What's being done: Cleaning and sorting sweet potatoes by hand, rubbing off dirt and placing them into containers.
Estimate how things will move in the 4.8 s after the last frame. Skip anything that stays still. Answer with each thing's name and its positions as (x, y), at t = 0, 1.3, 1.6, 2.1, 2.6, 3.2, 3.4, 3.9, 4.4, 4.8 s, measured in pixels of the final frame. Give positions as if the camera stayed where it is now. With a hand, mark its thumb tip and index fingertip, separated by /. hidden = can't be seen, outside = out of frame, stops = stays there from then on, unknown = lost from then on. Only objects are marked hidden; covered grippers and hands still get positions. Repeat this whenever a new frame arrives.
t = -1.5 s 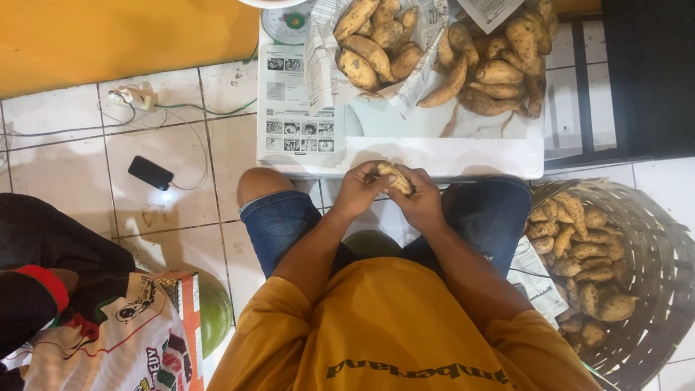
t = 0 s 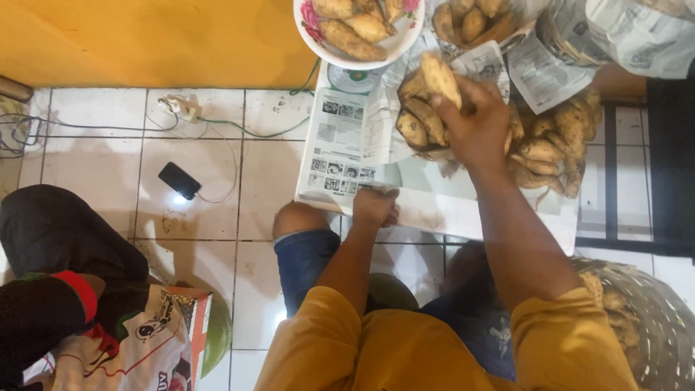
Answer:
pale elongated sweet potato: (440, 79) (375, 9) (375, 9) (375, 9) (375, 9) (375, 9) hidden hidden hidden hidden
small speckled sweet potato: (570, 127) (570, 127) (572, 128) (568, 124) (554, 164) (465, 217) (447, 217) (425, 223) stops
left hand: (402, 197)/(397, 212) (408, 199)/(400, 212) (407, 197)/(401, 212) (408, 198)/(401, 214) (405, 197)/(399, 213) (409, 211)/(403, 210) (428, 226)/(423, 213) (422, 226)/(416, 210) (421, 225)/(416, 205) (418, 221)/(414, 205)
right hand: (429, 102)/(449, 78) (506, 138)/(508, 128) (562, 144)/(589, 134) (558, 131)/(581, 129) (554, 182)/(552, 179) (479, 211)/(461, 212) (457, 209)/(443, 217) (413, 234)/(424, 211) (429, 225)/(432, 210) (426, 227)/(430, 212)

